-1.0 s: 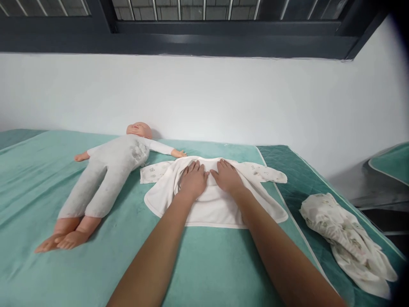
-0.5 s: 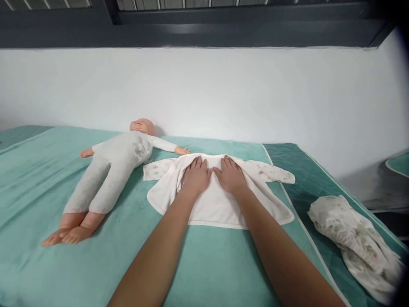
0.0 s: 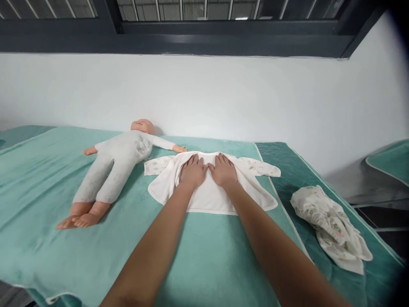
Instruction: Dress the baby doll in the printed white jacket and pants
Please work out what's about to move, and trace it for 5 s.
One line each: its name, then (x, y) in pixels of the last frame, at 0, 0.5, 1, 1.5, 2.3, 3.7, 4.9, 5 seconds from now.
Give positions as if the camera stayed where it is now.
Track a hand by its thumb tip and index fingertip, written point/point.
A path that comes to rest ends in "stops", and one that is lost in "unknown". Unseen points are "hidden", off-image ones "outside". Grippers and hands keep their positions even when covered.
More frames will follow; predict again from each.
left hand: (207, 165)/(202, 158) (209, 177)/(206, 169) (187, 202)/(186, 210) (170, 190)/(171, 192) (169, 165)/(168, 159) (181, 170)/(184, 167) (181, 173)/(184, 171) (181, 173)/(184, 171)
right hand: (210, 163)/(217, 155) (211, 163)/(216, 156) (211, 164)/(216, 157) (210, 166)/(208, 165) (210, 167)/(207, 162) (202, 171)/(207, 163) (275, 160)/(276, 155) (278, 160)/(278, 152)

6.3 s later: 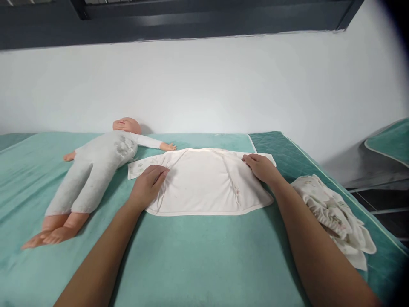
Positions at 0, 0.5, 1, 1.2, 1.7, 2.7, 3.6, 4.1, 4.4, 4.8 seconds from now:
printed white baby jacket: (203, 181) (203, 181) (204, 181) (204, 181) (197, 183) (193, 182) (195, 182) stops
left hand: (166, 173)/(169, 173) (167, 173)/(169, 173) (163, 171)/(164, 167) (169, 176)/(170, 171) (152, 174)/(149, 177) (176, 199)/(184, 190) (143, 179)/(146, 170) (133, 174)/(137, 166) (155, 174)/(153, 176) (143, 168)/(143, 170)
right hand: (243, 156)/(241, 162) (246, 154)/(246, 152) (227, 167)/(226, 157) (224, 172)/(226, 159) (219, 168)/(222, 154) (193, 159)/(191, 154) (164, 174)/(163, 163) (184, 162)/(179, 161) (174, 168)/(174, 156) (170, 166)/(179, 154)

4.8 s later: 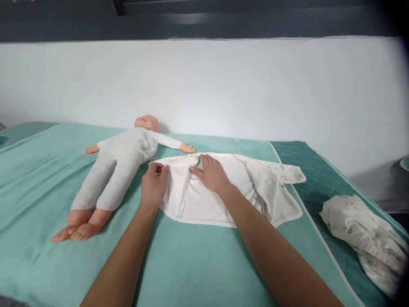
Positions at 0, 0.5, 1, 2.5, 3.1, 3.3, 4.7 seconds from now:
printed white baby jacket: (222, 189) (221, 189) (205, 193) (205, 193) (205, 193) (205, 193) (199, 194)
baby doll with white cloth body: (124, 153) (124, 153) (124, 153) (142, 153) (233, 171) (233, 175) (241, 177)
left hand: (167, 167)/(165, 169) (158, 191)/(162, 187) (153, 235)/(164, 225) (109, 146)/(127, 153) (223, 170)/(221, 162) (223, 173)/(223, 168) (176, 165)/(178, 167)
right hand: (192, 168)/(200, 156) (217, 182)/(222, 170) (256, 225)/(260, 230) (142, 119)/(157, 120) (235, 133)/(241, 130) (237, 138)/(240, 135) (183, 160)/(196, 158)

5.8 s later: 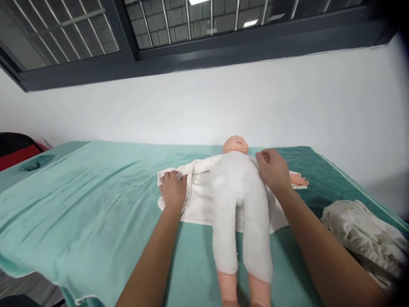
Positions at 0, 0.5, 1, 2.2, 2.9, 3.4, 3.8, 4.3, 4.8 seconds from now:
printed white baby jacket: (202, 198) (199, 193) (260, 206) (215, 186) (213, 189) (207, 171) (251, 203) (247, 198) (246, 188)
baby doll with white cloth body: (238, 185) (234, 181) (224, 180) (218, 187) (219, 185) (212, 184) stops
left hand: (184, 175)/(178, 172) (190, 173)/(188, 173) (211, 156)/(210, 157) (220, 216)/(220, 220) (235, 153)/(230, 159) (265, 174)/(266, 169) (255, 169)/(259, 162) (250, 166)/(253, 160) (249, 171)/(249, 167)
right hand: (258, 152)/(259, 154) (259, 160)/(256, 162) (247, 165)/(245, 160) (241, 170)/(237, 164) (239, 169)/(237, 163) (236, 176)/(229, 164) (247, 183)/(237, 177) (264, 175)/(275, 178) (297, 151)/(295, 161)

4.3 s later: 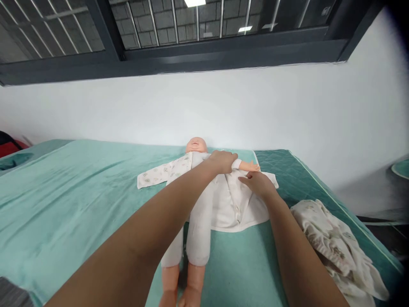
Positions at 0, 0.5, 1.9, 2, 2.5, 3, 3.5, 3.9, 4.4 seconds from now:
printed white baby jacket: (225, 200) (223, 190) (192, 186) (192, 186) (195, 183) (191, 184) (193, 183) (193, 184) (190, 186)
left hand: (229, 169)/(232, 163) (228, 174)/(228, 170) (211, 164)/(213, 158) (206, 155)/(210, 154) (195, 155)/(197, 153) (164, 201)/(168, 197) (165, 219)/(169, 213) (165, 216)/(169, 217) (160, 222)/(159, 230)
right hand: (241, 178)/(251, 181) (268, 155)/(267, 165) (195, 190)/(182, 181) (195, 191)/(183, 181) (209, 175)/(213, 185) (224, 182)/(223, 187) (217, 216)/(220, 205) (221, 212)/(221, 206) (225, 217)/(219, 200)

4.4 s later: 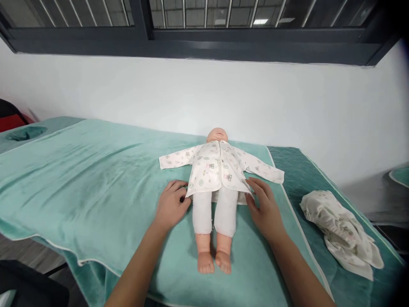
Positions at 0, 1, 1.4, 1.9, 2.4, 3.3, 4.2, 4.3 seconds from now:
printed white baby jacket: (217, 167) (217, 166) (218, 166) (220, 159) (248, 173) (247, 169) stops
left hand: (187, 197)/(186, 203) (189, 194)/(191, 192) (190, 194)/(195, 184) (192, 171)/(194, 177) (170, 173)/(168, 181) (185, 183)/(189, 174) (188, 182)/(195, 178) (189, 182)/(195, 178)
right hand: (250, 196)/(246, 180) (233, 196)/(223, 185) (234, 196)/(225, 185) (243, 184)/(243, 188) (272, 179)/(278, 175) (257, 186)/(252, 177) (254, 191)/(247, 180) (252, 194)/(244, 183)

